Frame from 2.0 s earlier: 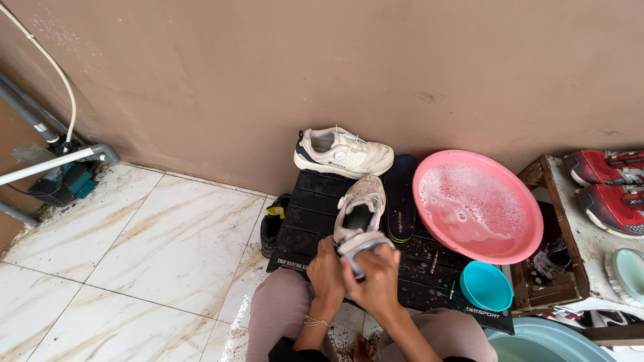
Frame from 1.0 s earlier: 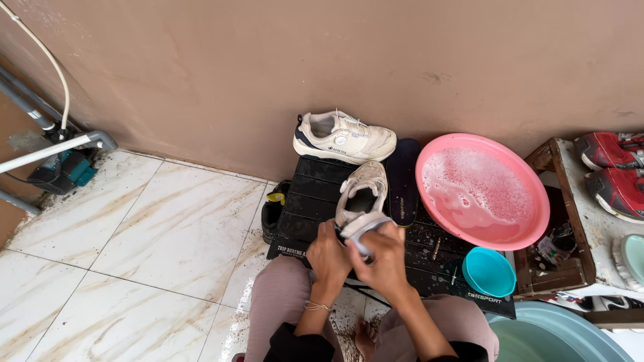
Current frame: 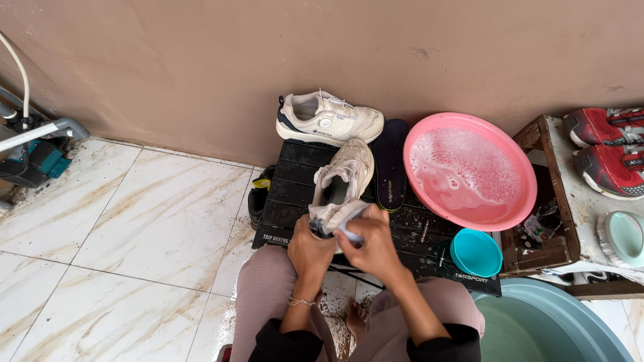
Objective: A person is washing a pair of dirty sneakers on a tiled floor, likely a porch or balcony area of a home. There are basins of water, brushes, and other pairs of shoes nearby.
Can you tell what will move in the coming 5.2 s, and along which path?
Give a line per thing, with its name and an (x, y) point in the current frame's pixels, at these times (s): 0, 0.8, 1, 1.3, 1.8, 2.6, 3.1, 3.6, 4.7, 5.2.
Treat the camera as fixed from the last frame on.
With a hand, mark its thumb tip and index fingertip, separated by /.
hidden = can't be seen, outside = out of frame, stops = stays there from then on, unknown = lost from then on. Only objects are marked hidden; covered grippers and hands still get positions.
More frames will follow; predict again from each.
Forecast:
dirty white sneaker with navy heel: (341, 184) (350, 204) (348, 202) (342, 204) (347, 204) (350, 201) (349, 203) (332, 200) (364, 246) (374, 239)
pale blue-grey scrub brush: (348, 220) (375, 220) (342, 227) (358, 198) (342, 212) (343, 215) (345, 218) (414, 220) (444, 222) (456, 196)
left hand: (339, 232)/(312, 218) (329, 226)/(309, 217) (319, 215)/(300, 217) (320, 214)/(295, 213) (336, 230)/(304, 208) (340, 227)/(310, 206) (342, 231)/(311, 209) (320, 222)/(287, 211) (337, 254)/(312, 213) (351, 245)/(325, 215)
right hand: (337, 232)/(352, 247) (363, 224)/(361, 224) (331, 229)/(332, 233) (347, 200)/(353, 203) (327, 219)/(331, 221) (331, 215)/(344, 221) (333, 217)/(345, 223) (412, 230)/(414, 217) (427, 225)/(436, 218) (446, 196)/(449, 189)

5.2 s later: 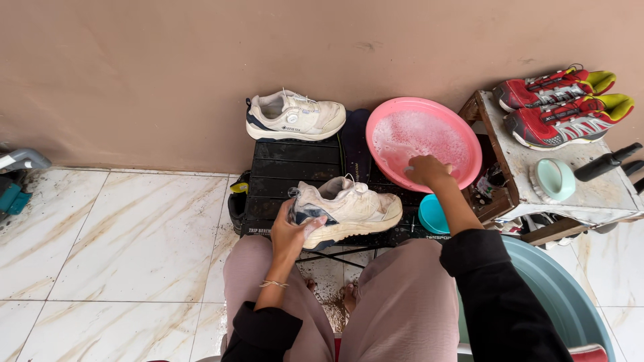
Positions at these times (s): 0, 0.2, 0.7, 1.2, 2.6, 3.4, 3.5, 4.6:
pale blue-grey scrub brush: (415, 170) (418, 156) (312, 203) (311, 188) (317, 229) (321, 249) (332, 239) (358, 216)
left hand: (326, 217)/(300, 197) (322, 209)/(297, 197) (328, 222)/(300, 198) (332, 219)/(305, 191) (318, 195)/(295, 193) (323, 201)/(303, 207) (323, 203)/(304, 205) (314, 197)/(304, 199)
right hand: (407, 170)/(408, 165) (408, 156)/(416, 156) (303, 208)/(313, 201) (301, 191)/(318, 187) (293, 244)/(305, 248) (295, 262)/(306, 270) (312, 242)/(321, 250) (351, 216)/(354, 217)

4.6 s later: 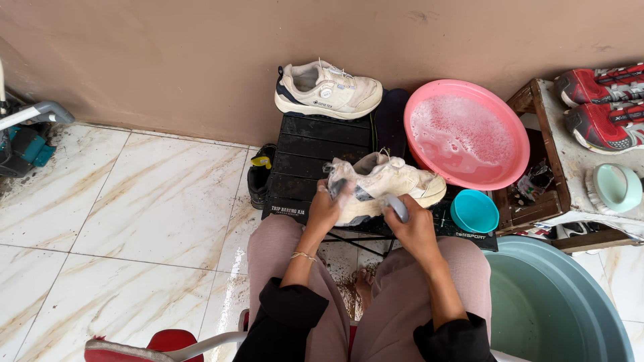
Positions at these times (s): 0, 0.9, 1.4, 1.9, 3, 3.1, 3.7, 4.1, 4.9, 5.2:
pale blue-grey scrub brush: (395, 207) (390, 178) (376, 175) (402, 171) (392, 190) (401, 189) (401, 178) (408, 171) (405, 164) (407, 165)
left hand: (351, 182)/(337, 182) (364, 217)/(331, 187) (366, 209)/(336, 184) (370, 218)/(336, 180) (368, 215)/(334, 181) stops
right hand: (388, 206)/(391, 208) (373, 180)/(376, 176) (359, 176)/(361, 176) (389, 169)/(391, 166) (372, 188)/(373, 187) (376, 182)/(376, 179) (387, 176)/(384, 173) (394, 167)/(399, 165) stops

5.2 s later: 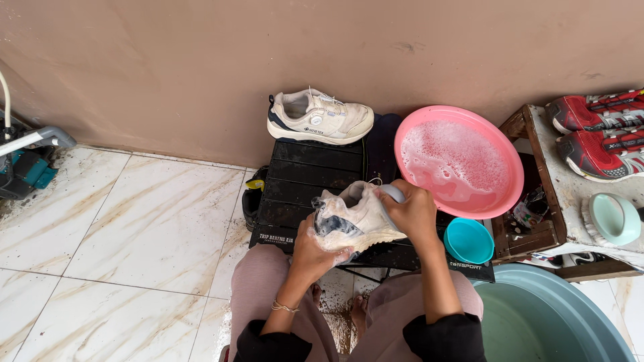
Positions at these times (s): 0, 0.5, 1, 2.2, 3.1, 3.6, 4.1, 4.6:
pale blue-grey scrub brush: (390, 197) (367, 221) (376, 206) (345, 204) (339, 216) (352, 198) (342, 212) (329, 220)
right hand: (379, 195)/(385, 193) (349, 219)/(350, 216) (363, 200)/(372, 201) (337, 211)/(346, 201) (326, 228)/(337, 220) (339, 200)/(355, 198) (332, 215)/(343, 209) (323, 227)/(331, 219)

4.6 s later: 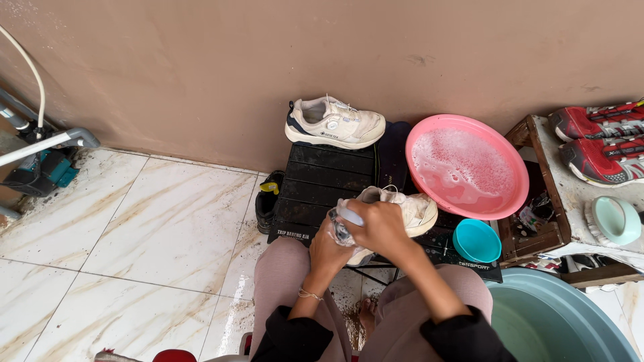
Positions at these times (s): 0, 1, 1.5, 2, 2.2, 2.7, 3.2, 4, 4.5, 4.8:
pale blue-grey scrub brush: (348, 214) (350, 204) (370, 220) (352, 202) (359, 214) (346, 206) (343, 222) (350, 220) (356, 202) (370, 199)
right hand: (343, 220)/(350, 213) (341, 206)/(350, 204) (357, 217)/(360, 212) (342, 206)/(353, 203) (346, 220)/(351, 215) (335, 209)/(352, 207) (335, 232)/(341, 222) (343, 231)/(347, 223) (345, 204)/(358, 200) (359, 200)/(367, 196)

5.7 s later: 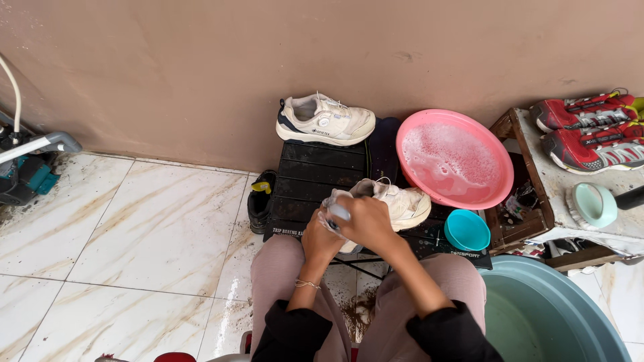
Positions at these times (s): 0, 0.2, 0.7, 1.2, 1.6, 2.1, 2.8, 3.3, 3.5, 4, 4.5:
pale blue-grey scrub brush: (338, 208) (373, 195) (373, 211) (395, 215) (366, 197) (360, 185) (357, 181) (347, 219) (361, 192) (359, 209) (392, 190)
right hand: (331, 218)/(339, 212) (364, 194)/(373, 191) (359, 211)/(363, 213) (383, 211)/(384, 203) (354, 198)/(360, 194) (354, 188)/(362, 187) (348, 186)/(356, 183) (340, 228)/(347, 224) (350, 195)/(357, 192) (345, 216)/(348, 210) (380, 189)/(388, 192)

